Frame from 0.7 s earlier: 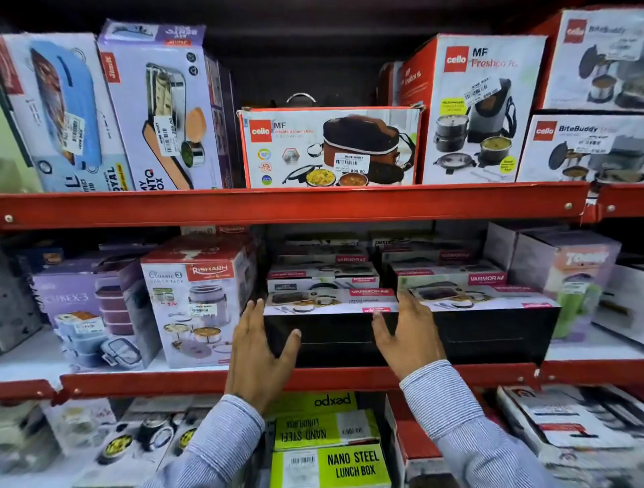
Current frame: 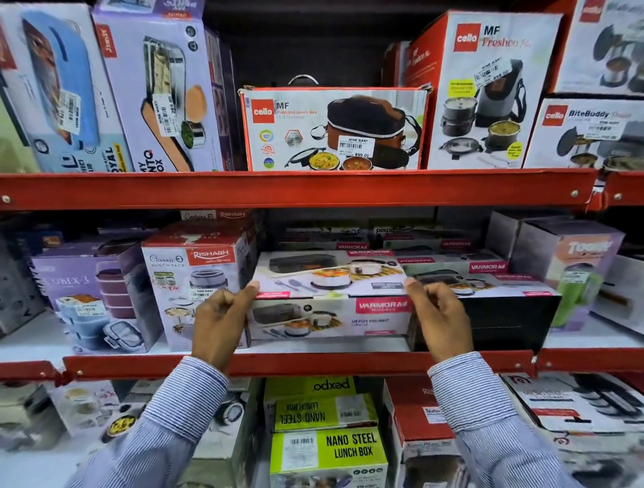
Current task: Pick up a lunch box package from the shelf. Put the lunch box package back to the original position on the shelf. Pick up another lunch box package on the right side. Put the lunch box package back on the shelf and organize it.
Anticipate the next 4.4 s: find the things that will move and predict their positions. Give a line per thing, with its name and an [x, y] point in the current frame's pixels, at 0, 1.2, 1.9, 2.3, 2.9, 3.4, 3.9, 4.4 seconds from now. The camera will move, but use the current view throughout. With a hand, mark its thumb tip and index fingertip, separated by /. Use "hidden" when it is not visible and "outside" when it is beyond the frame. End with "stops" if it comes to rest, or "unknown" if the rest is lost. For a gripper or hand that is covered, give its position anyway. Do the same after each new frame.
white and pink Varmora lunch box package: [330, 297] [330, 315] [319, 316] stops
white and pink Varmora lunch box package: [488, 312] [488, 312] [488, 312] [496, 311] [508, 286] [480, 313] [482, 314] [498, 313]
left hand: [257, 284]/[247, 314] [260, 349]/[261, 337] [435, 319]/[423, 301] [481, 307]/[424, 291] [447, 291]/[434, 298] [429, 344]/[414, 321] [433, 339]/[428, 331] [415, 350]/[403, 333]
right hand: [408, 283]/[411, 301] [390, 344]/[392, 338] [539, 316]/[545, 301] [548, 300]/[548, 299] [571, 293]/[570, 288] [536, 335]/[540, 317] [541, 340]/[540, 322] [562, 332]/[566, 316]

